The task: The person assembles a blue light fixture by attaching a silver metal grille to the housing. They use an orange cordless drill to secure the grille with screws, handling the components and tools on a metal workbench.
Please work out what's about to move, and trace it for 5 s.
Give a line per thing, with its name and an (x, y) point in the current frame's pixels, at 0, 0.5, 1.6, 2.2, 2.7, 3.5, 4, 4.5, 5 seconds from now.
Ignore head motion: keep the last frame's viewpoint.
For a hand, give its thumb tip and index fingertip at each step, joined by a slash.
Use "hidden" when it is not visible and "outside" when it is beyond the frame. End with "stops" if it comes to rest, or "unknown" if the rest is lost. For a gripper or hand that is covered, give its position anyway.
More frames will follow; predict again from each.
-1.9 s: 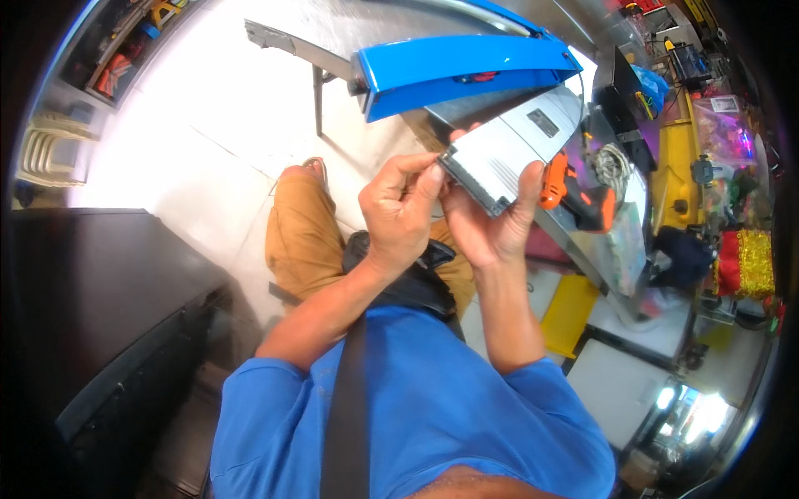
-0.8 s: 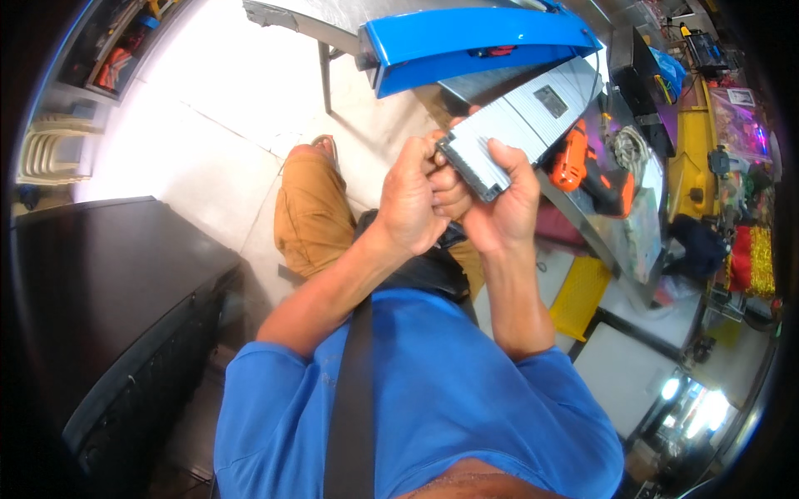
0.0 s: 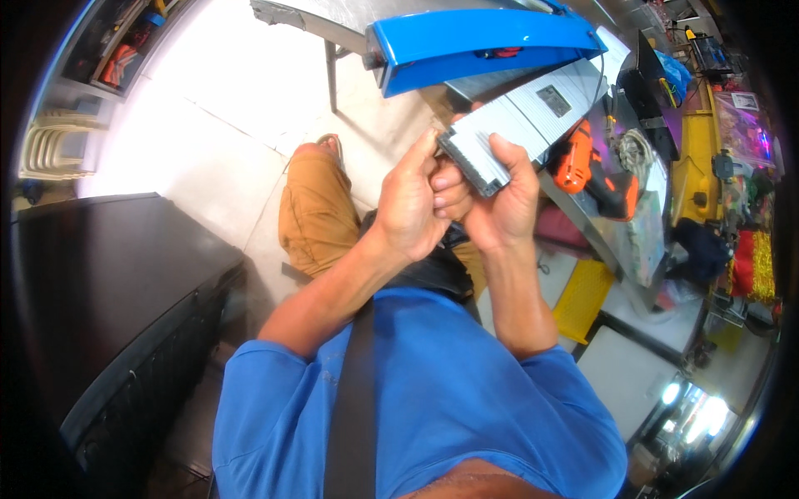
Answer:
silver ribbed grille panel: (522, 121) (523, 126) (528, 107) (577, 73) (561, 81) (523, 100) (494, 88) (486, 97) (453, 75)
left hand: (426, 124)/(441, 158) (413, 139)/(425, 157) (634, 136)/(614, 143) (600, 133)/(594, 119) (610, 113)/(603, 113) (396, 162)/(418, 127) (441, 166)/(435, 123) (438, 186)/(432, 142) (338, 145)/(338, 126)
right hand: (498, 138)/(470, 112) (506, 141)/(478, 111) (467, 150)/(433, 112) (401, 145)/(385, 118) (406, 137)/(398, 88) (490, 141)/(447, 127) (500, 112)/(481, 113) (488, 124)/(474, 127) (441, 220)/(437, 184)

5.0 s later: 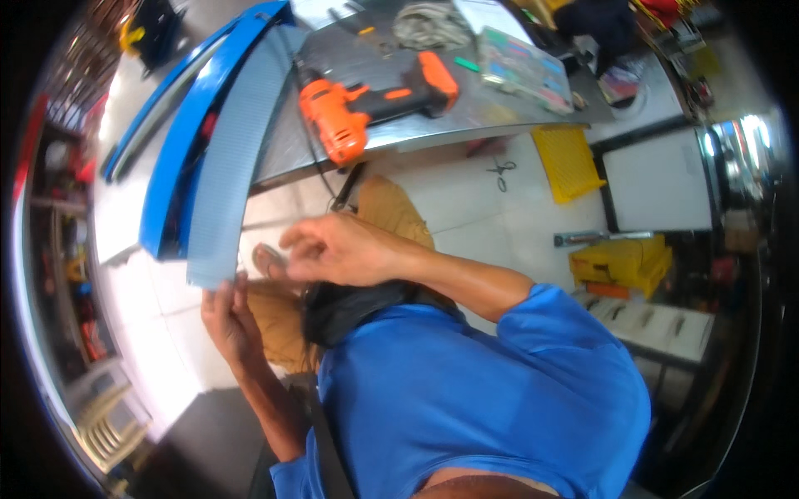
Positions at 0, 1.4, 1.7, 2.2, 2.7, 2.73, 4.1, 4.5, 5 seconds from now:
clear plastic bit case: (524, 69) (530, 76) (530, 77) (531, 75) (534, 75) (532, 76) (538, 83) (542, 89) (549, 82)
left hand: (219, 279)/(215, 261) (494, 76)/(486, 88) (490, 72)/(484, 83) (502, 78)/(493, 89) (510, 74)/(506, 81) (507, 73)/(503, 80) (508, 106)/(497, 105) (498, 88)/(498, 82) (512, 84)/(520, 75)
right hand: (299, 275)/(286, 246) (553, 125)/(559, 109) (549, 126)/(560, 108) (547, 123)/(555, 104) (549, 119)/(551, 97) (549, 119)/(550, 96) (579, 110)/(570, 124) (593, 93)/(583, 105) (590, 100)/(581, 109)

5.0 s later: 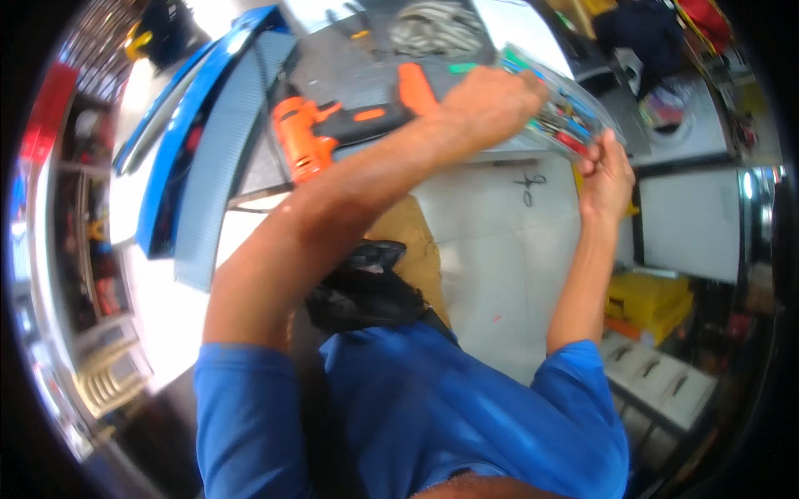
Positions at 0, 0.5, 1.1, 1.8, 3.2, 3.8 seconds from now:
orange cordless drill: (340, 127) (340, 127) (392, 216) (410, 283) (445, 244) (404, 288)
clear plastic bit case: (562, 106) (541, 103) stops
short metal drill bit: hidden hidden (322, 86) (362, 161) hidden hidden
long twist drill bit: hidden hidden (247, 183) (304, 140) hidden (293, 230)
left hand: (517, 106)/(528, 95) (347, 282)/(348, 254) (272, 193)/(290, 189) (351, 181)/(420, 166) (340, 106)/(330, 105) (286, 229)/(299, 219)
right hand: (611, 131)/(599, 140) (445, 155)/(432, 103) (404, 222)/(397, 165) (381, 289)/(388, 265) (439, 245)/(442, 222) (385, 277)/(382, 266)

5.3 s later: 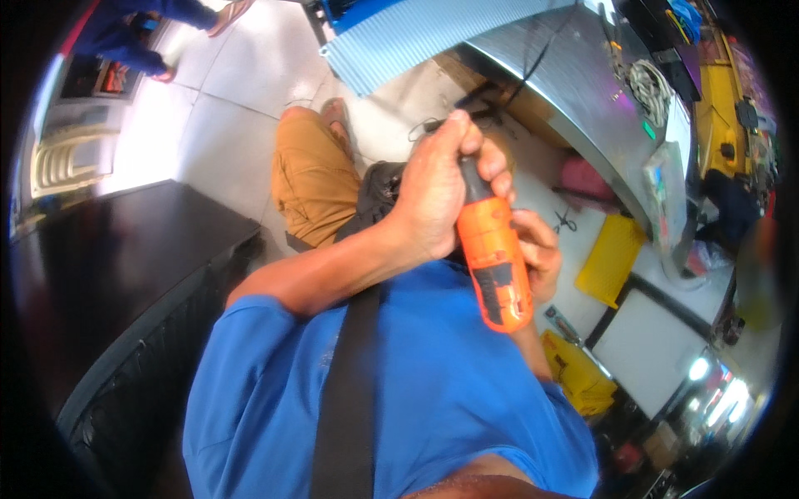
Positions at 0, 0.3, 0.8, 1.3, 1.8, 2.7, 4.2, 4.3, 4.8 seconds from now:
silver ribbed grille panel: (437, 27) (437, 27) (437, 27) (437, 27) (449, 18) (469, 22) (476, 27) stops
orange cordless drill: (492, 252) (492, 265) (488, 260) (477, 258) (522, 224) (495, 232) (503, 230) stops
long twist drill bit: hidden (457, 116) (449, 115) (446, 128) (420, 105) (415, 131) (420, 134) stops
left hand: (458, 106)/(465, 148) (466, 120)/(474, 166) (459, 118)/(468, 163) (494, 147)/(474, 140) (349, 29)/(381, 35) (397, 13)/(444, 34) (410, 30)/(437, 58) (409, 29)/(437, 60) (410, 29)/(442, 63)
right hand: (487, 248)/(509, 247) (502, 226)/(503, 216) (486, 221)/(499, 208) (487, 218)/(494, 198) (489, 217)/(507, 157) (461, 242)/(486, 187) (469, 245)/(498, 177) (470, 244)/(499, 176) (473, 239)/(501, 176)

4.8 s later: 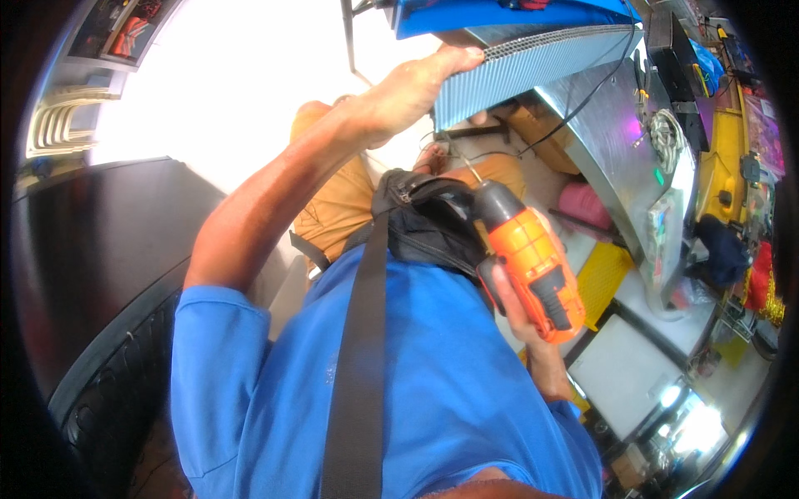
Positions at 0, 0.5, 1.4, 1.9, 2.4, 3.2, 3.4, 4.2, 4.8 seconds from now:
silver ribbed grille panel: (534, 62) (537, 63) (532, 59) (540, 70) (539, 65) (539, 72) (527, 67) (499, 56) (547, 49)
orange cordless drill: (529, 259) (531, 261) (545, 256) (551, 256) (548, 257) (618, 294) (611, 285) (644, 279) (621, 306)
long twist drill bit: (466, 161) (468, 163) (466, 156) (470, 157) (472, 157) (526, 185) (521, 176) (614, 173) (568, 233)
left hand: (472, 51)/(493, 91) (478, 53)/(492, 86) (468, 41)/(492, 75) (485, 61)/(496, 92) (483, 55)/(498, 88) (488, 68)/(497, 86) (458, 43)/(483, 65) (412, 119)/(419, 130) (567, 231)/(572, 225)
right hand: (493, 267)/(531, 212) (494, 270)/(532, 212) (505, 269)/(538, 207) (511, 269)/(542, 206) (517, 265)/(531, 222) (576, 312)/(613, 248) (567, 302)/(589, 260) (605, 278)/(632, 255) (578, 313)/(608, 265)

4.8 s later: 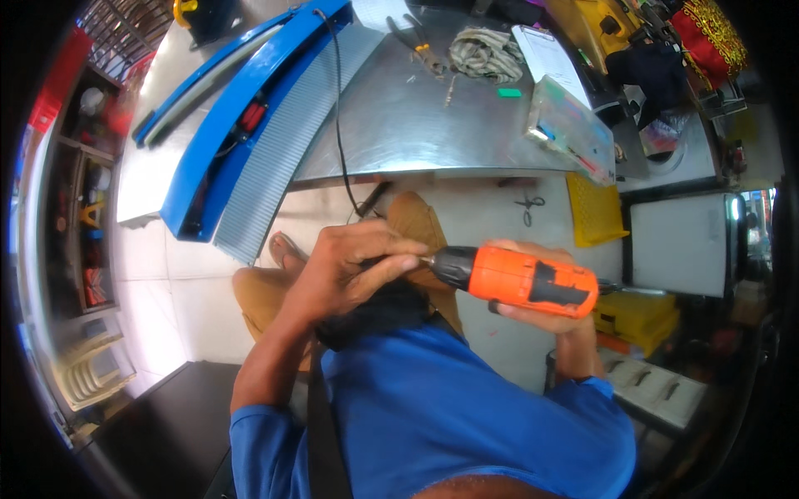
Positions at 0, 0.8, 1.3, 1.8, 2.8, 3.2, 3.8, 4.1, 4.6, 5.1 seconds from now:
silver ribbed grille panel: (287, 140) (287, 140) (281, 140) (272, 152) (281, 132) (271, 129) (267, 126) (264, 128) stops
orange cordless drill: (522, 278) (440, 157) (430, 129) (344, 152) stops
long twist drill bit: (418, 259) (396, 99) (386, 77) hidden hidden hidden hidden hidden hidden hidden
left hand: (411, 261)/(417, 250) (314, 284)/(310, 278) (246, 271)/(241, 260) (246, 263)/(230, 252) (251, 225)/(178, 186) (242, 218)/(178, 185) (241, 209)/(177, 172) (230, 215)/(185, 176) (203, 210)/(188, 176) (227, 226)/(176, 196)
right hand: (498, 307)/(490, 243) (468, 173)/(436, 121) (467, 157)/(429, 101) (392, 113)/(356, 62) (283, 130)/(262, 110) (265, 136)/(251, 107) (263, 135)/(253, 109) (265, 144)/(254, 110) (259, 141)/(256, 104) (260, 134)/(256, 103)

